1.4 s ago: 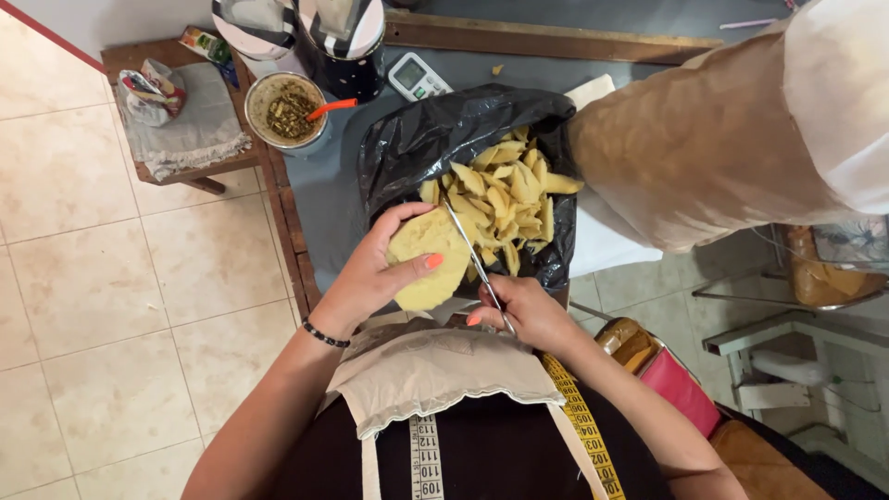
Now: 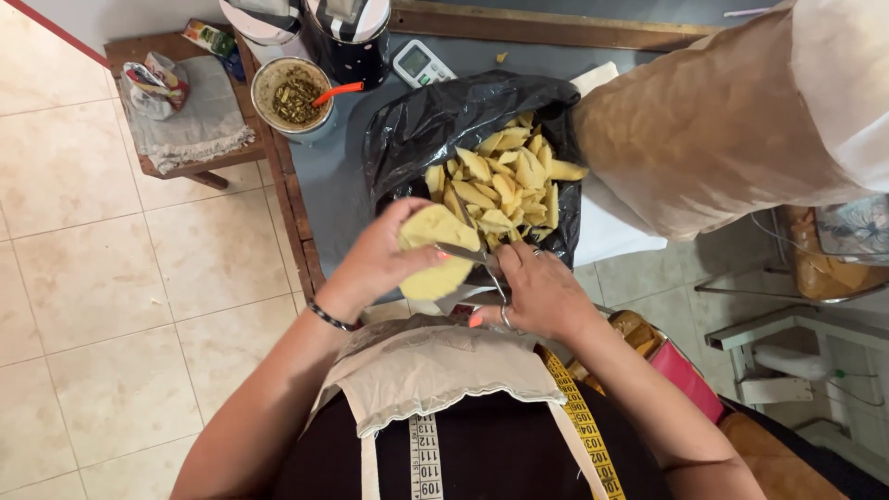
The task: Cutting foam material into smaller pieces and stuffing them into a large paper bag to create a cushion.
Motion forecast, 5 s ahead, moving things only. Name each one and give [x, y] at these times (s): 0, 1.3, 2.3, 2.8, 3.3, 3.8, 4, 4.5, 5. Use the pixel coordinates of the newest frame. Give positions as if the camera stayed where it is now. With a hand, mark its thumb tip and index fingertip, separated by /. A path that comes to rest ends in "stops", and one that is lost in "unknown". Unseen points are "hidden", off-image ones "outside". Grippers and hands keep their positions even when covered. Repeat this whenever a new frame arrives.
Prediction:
round yellow foam piece: [438, 253] [430, 244] [426, 244] [440, 253] [433, 258] [444, 237] [432, 234] [435, 243] [436, 259]
left hand: [445, 256]/[432, 208] [444, 237]/[427, 197] [440, 238]/[426, 199] [453, 244]/[431, 203] [445, 262]/[435, 198] [460, 246]/[446, 206] [443, 235]/[434, 198] [448, 236]/[436, 208] [449, 253]/[442, 231]
right hand: [470, 321]/[502, 270] [470, 309]/[492, 305] [484, 301]/[505, 294] [474, 313]/[497, 290] [482, 329]/[502, 277] [488, 292]/[509, 279] [483, 313]/[495, 285] [473, 305]/[498, 290] [467, 313]/[497, 291]

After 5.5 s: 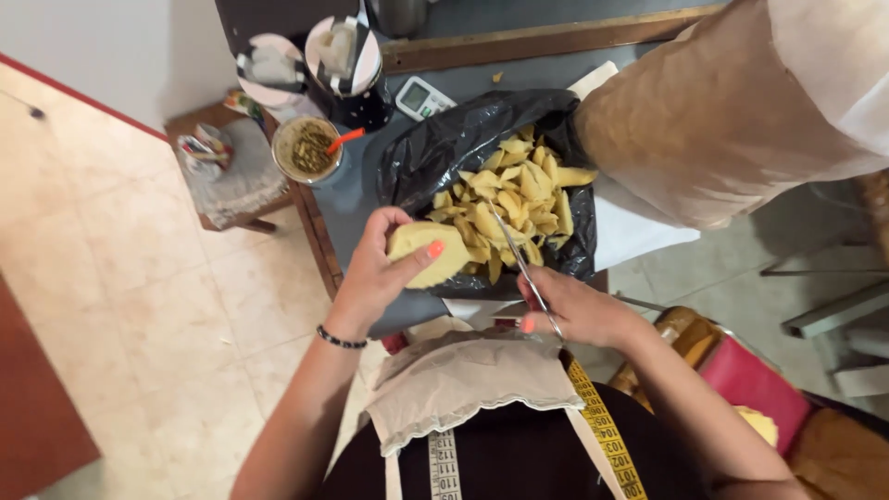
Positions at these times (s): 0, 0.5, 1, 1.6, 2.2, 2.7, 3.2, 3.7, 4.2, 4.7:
metal scissors: [521, 264] [490, 283] [489, 285] [491, 268] [507, 270] [569, 237] [609, 211] [574, 287] [560, 280] [548, 259]
round yellow foam piece: [428, 254] [444, 267] [457, 277] [456, 254] [485, 274] [482, 237] [553, 262] [529, 279] [535, 272] [517, 255]
left hand: [438, 249]/[412, 223] [456, 260]/[437, 231] [465, 266]/[451, 240] [473, 244]/[456, 217] [500, 264]/[486, 240] [499, 238]/[470, 207] [577, 297]/[517, 227] [540, 274]/[513, 246] [545, 261]/[523, 242] [528, 240]/[510, 225]
right hand: [516, 326]/[524, 294] [487, 336]/[515, 308] [485, 337]/[508, 304] [489, 310]/[520, 303] [514, 327]/[534, 304] [574, 276]/[559, 274] [582, 267]/[567, 243] [587, 349]/[581, 299] [576, 330]/[590, 304] [556, 304]/[573, 284]

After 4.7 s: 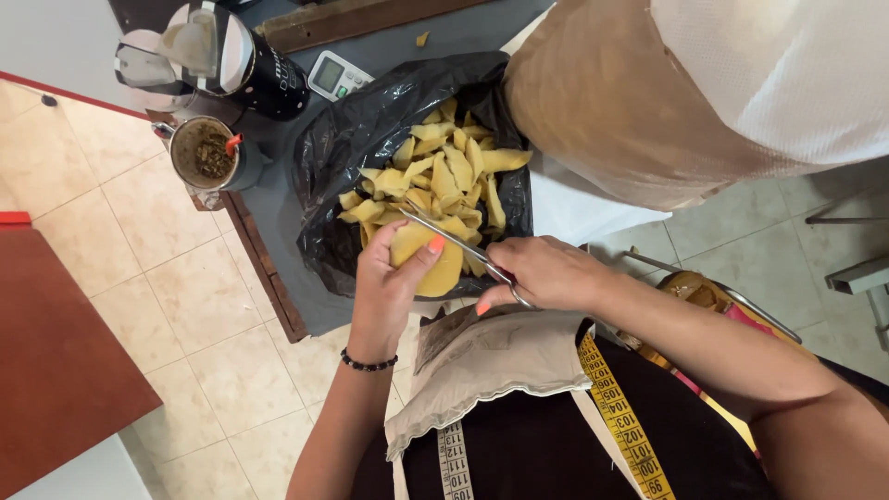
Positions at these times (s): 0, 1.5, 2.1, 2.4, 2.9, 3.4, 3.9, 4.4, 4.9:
metal scissors: [475, 254] [475, 257] [468, 266] [459, 262] [454, 263] [472, 236] [531, 237] [504, 219] [488, 270]
round yellow foam piece: [426, 258] [421, 250] [429, 268] [413, 261] [413, 266] [365, 255] [372, 264] [459, 271] [416, 275]
left hand: [434, 243]/[422, 222] [416, 246]/[408, 219] [427, 264]/[419, 239] [412, 250]/[403, 231] [409, 255]/[400, 236] [374, 250]/[345, 227] [382, 280]/[342, 264] [444, 317]/[441, 288] [413, 280]/[384, 240]
right hand: [478, 306]/[506, 278] [484, 326]/[496, 265] [474, 330]/[489, 277] [467, 315]/[494, 282] [462, 321]/[483, 277] [477, 295]/[491, 270] [533, 292]/[537, 277] [486, 280]/[485, 256] [487, 339]/[505, 274]

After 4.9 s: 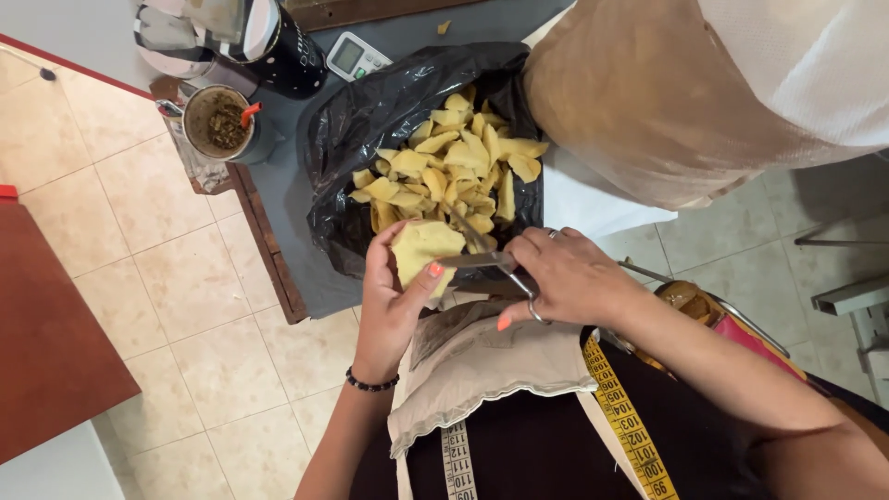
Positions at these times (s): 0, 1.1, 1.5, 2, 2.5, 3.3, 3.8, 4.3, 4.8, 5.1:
metal scissors: [497, 258] [486, 258] [465, 261] [469, 249] [460, 256] [465, 259] [469, 250] [468, 264] [458, 263] [457, 259]
round yellow foam piece: [426, 257] [403, 245] [416, 250] [397, 245] [423, 263] [424, 261] [397, 242] [419, 249] [412, 248] [410, 249]
left hand: [424, 261]/[396, 221] [400, 246]/[378, 218] [415, 246]/[394, 221] [403, 241]/[372, 214] [420, 258]/[413, 233] [400, 253]/[405, 240] [417, 250]/[385, 223] [388, 244]/[402, 231] [395, 242]/[410, 233] [401, 246]/[410, 239]
right hand: [494, 326]/[513, 265] [480, 311]/[502, 278] [467, 317]/[492, 283] [477, 303]/[504, 284] [473, 328]/[489, 265] [473, 322]/[491, 272] [479, 300]/[503, 274] [470, 328]/[484, 277] [467, 315]/[490, 286] [468, 316]/[491, 286]

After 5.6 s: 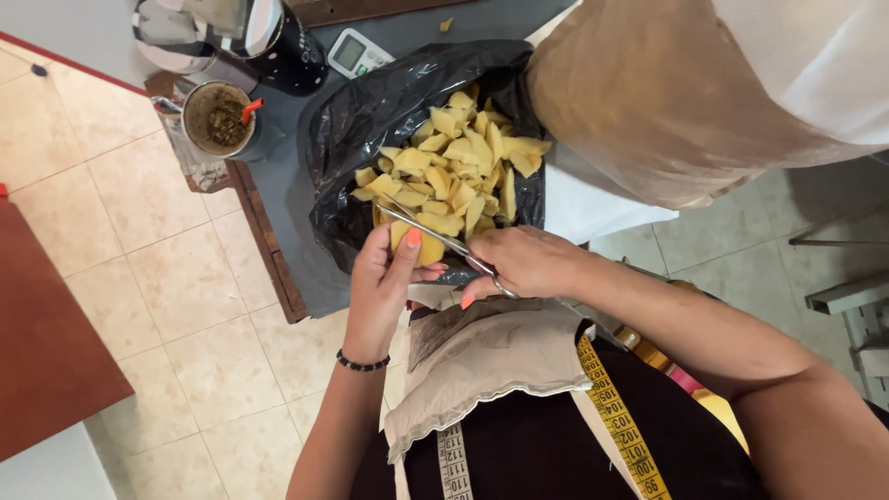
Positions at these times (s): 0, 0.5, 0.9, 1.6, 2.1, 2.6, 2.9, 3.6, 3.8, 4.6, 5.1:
round yellow foam piece: [415, 243] [392, 228] [411, 241] [389, 235] [415, 246] [386, 229] [388, 221] [392, 227] [391, 230] [408, 232] [412, 240]
left hand: [409, 235]/[417, 225] [400, 238]/[382, 201] [416, 249]/[414, 231] [392, 238]/[379, 218] [414, 251]/[402, 226] [386, 231]/[369, 211] [388, 234]/[366, 206] [388, 232]/[372, 211] [398, 234]/[375, 204] [408, 245]/[390, 225] [424, 247]/[392, 225]
right hand: [463, 298]/[488, 268] [468, 300]/[486, 259] [463, 312]/[488, 265] [477, 296]/[497, 281] [459, 324]/[475, 270] [461, 298]/[485, 282] [471, 312]/[476, 280] [463, 293]/[488, 276] [466, 304]/[487, 266] [465, 298]/[492, 279] [458, 317]/[468, 288]

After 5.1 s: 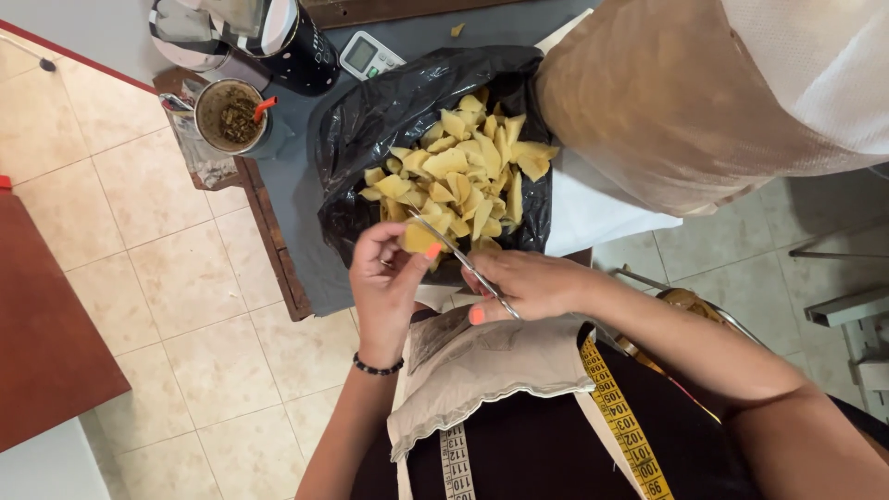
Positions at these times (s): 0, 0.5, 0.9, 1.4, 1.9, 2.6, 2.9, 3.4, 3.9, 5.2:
metal scissors: [463, 260] [460, 250] [467, 259] [457, 256] [460, 255] [574, 230] [465, 268] [299, 314] [303, 244] [286, 256]
round yellow foam piece: [421, 239] [403, 223] [426, 234] [417, 233] [414, 219] hidden hidden hidden hidden hidden
left hand: [433, 247]/[402, 224] [416, 236]/[389, 215] [438, 251]/[396, 231] [408, 227]/[389, 184] [408, 208]/[425, 177] [451, 192]/[421, 130] [454, 245]/[472, 218] [274, 282]/[264, 268] [305, 241]/[280, 206] [367, 218]/[366, 167]
right hand: [465, 317]/[475, 289] [467, 305]/[492, 288] [465, 330]/[487, 273] [463, 311]/[484, 285] [472, 319]/[492, 307] [602, 284]/[589, 245] [513, 304]/[488, 267] [527, 169]/[529, 144] [531, 162]/[533, 148] [440, 175]/[452, 142]

